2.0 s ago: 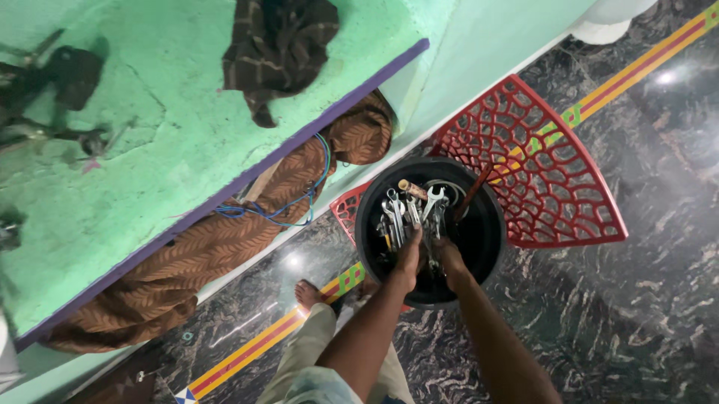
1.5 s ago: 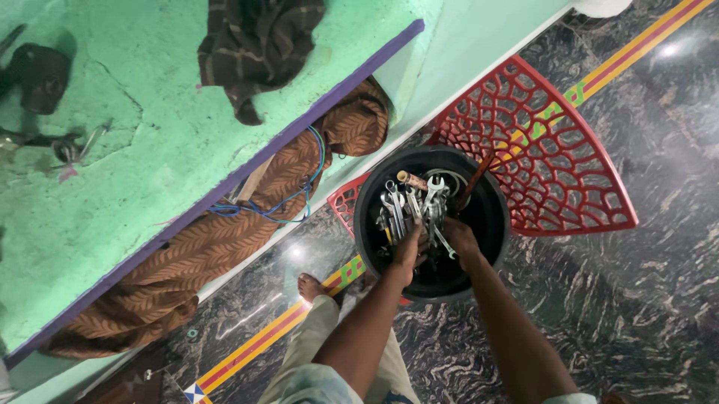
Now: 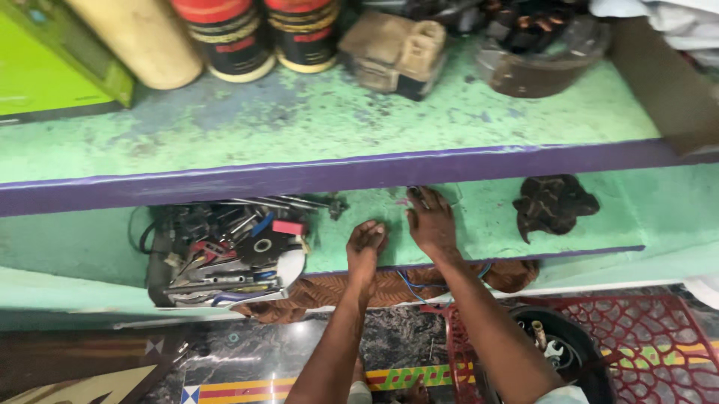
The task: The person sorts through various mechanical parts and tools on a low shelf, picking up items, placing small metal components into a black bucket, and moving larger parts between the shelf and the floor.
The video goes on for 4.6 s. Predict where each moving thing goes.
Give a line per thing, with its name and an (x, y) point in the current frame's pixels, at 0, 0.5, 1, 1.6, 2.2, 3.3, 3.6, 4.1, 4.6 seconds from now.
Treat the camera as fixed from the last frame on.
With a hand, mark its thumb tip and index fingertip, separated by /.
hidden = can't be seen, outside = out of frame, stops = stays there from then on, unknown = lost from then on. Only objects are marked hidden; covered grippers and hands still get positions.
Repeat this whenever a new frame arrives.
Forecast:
handful of small dark metal parts: (417, 198) (358, 237) (349, 243) (350, 238) (353, 238) (490, 349) (497, 362) (512, 367) (537, 380)
left hand: (379, 231)/(374, 224) (328, 226)/(353, 219) (310, 235)/(334, 233) (311, 231)/(333, 230) (315, 227)/(341, 222) (520, 331)/(515, 338) (518, 349)/(508, 341) (545, 355)/(536, 350) (554, 370)/(547, 376)
right hand: (409, 213)/(410, 191) (348, 217)/(357, 206) (325, 202)/(332, 192) (333, 207)/(342, 199) (359, 207)/(363, 209) (528, 346)/(518, 329) (529, 354)/(521, 344) (538, 354)/(531, 349) (575, 383)/(567, 376)

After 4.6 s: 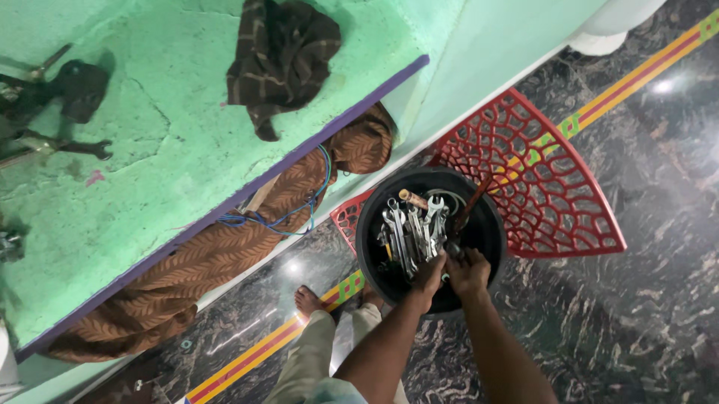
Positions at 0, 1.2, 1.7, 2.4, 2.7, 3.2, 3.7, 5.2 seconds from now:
open-end steel wrench: (67, 146) (67, 146) hidden hidden hidden (126, 217) (184, 244) (424, 253)
short metal socket tool: hidden hidden hidden outside outside outside (142, 341) hidden
left hand: (441, 253)/(445, 256) (51, 299)/(49, 289) outside outside outside outside (119, 302)/(153, 282) (407, 254)/(407, 251)
right hand: (473, 246)/(464, 243) (67, 300)/(59, 278) outside/(5, 175) outside (28, 241)/(21, 222) (109, 280)/(115, 270) (196, 301)/(202, 272) (432, 247)/(427, 245)

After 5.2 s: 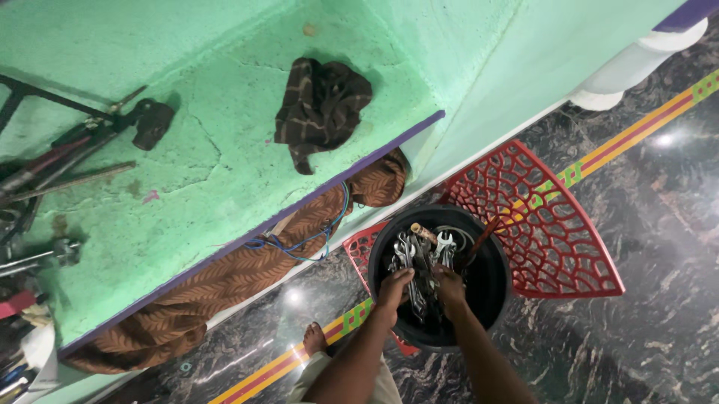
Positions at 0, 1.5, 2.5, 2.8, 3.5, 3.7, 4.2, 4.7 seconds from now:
long dark ring spanner: hidden hidden hidden outside outside outside outside (2, 337)
dark block-shaped part: (153, 125) hidden hidden hidden hidden hidden hidden (217, 158)
left hand: (411, 273)/(411, 271) (33, 325)/(3, 308) outside outside outside outside/(2, 327) outside/(8, 299) (15, 314)/(27, 296)
right hand: (435, 268)/(430, 267) (28, 243)/(24, 225) outside (5, 313)/(22, 293) (120, 147)/(131, 131) (106, 154)/(118, 137) (107, 159)/(123, 142) (144, 145)/(160, 143)

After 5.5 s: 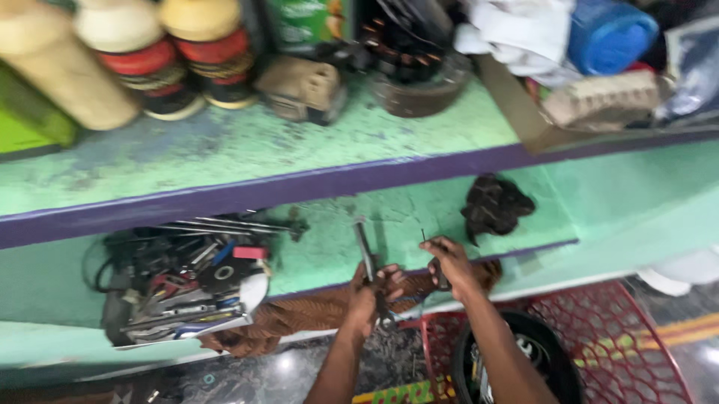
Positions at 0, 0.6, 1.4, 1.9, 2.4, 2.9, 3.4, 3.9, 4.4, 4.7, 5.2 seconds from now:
long dark ring spanner: (372, 273) (506, 363) (501, 371) (500, 367) (500, 367) hidden hidden hidden hidden hidden hidden
dark block-shaped part: (439, 269) (517, 376) (518, 374) (514, 354) (520, 348) hidden hidden hidden hidden hidden hidden
green-handled screwdriver: hidden (350, 165) (350, 165) (350, 165) (350, 165) hidden hidden hidden (396, 235) (377, 260) (479, 303)
left hand: (379, 271)/(372, 257) (506, 350)/(504, 359) (490, 360)/(488, 362) (496, 356)/(491, 359) (489, 345)/(487, 347) (398, 274)/(394, 292) (353, 253)/(351, 257) (354, 259)/(344, 268) (355, 253)/(349, 256) (372, 245)/(371, 247) (485, 305)/(485, 306)
right hand: (427, 245)/(423, 248) (509, 370)/(505, 369) (512, 374)/(515, 370) (520, 359)/(513, 354) (520, 362)/(513, 358) (444, 293)/(439, 287) (381, 202)/(386, 196) (387, 200)/(391, 195) (394, 236)/(396, 231) (394, 289)/(398, 283) (475, 346)/(471, 341)

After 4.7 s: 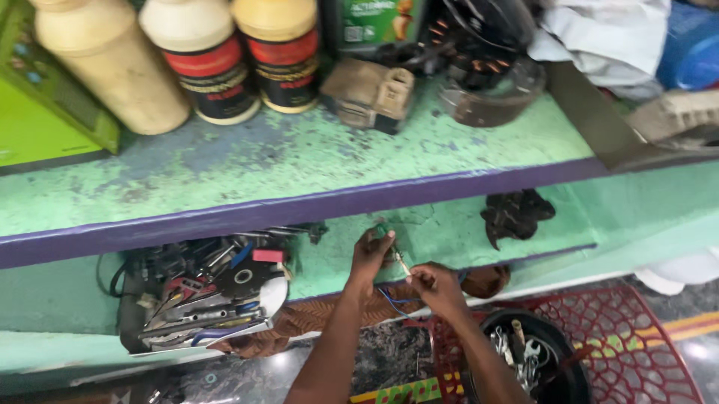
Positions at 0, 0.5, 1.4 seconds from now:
green-handled screwdriver: (394, 249) (495, 296) (506, 339)
left hand: (391, 234)/(388, 236) (502, 298)/(500, 298) (514, 370)/(499, 359)
right hand: (409, 279)/(412, 272) (486, 337)/(481, 331) (494, 369)/(490, 368)

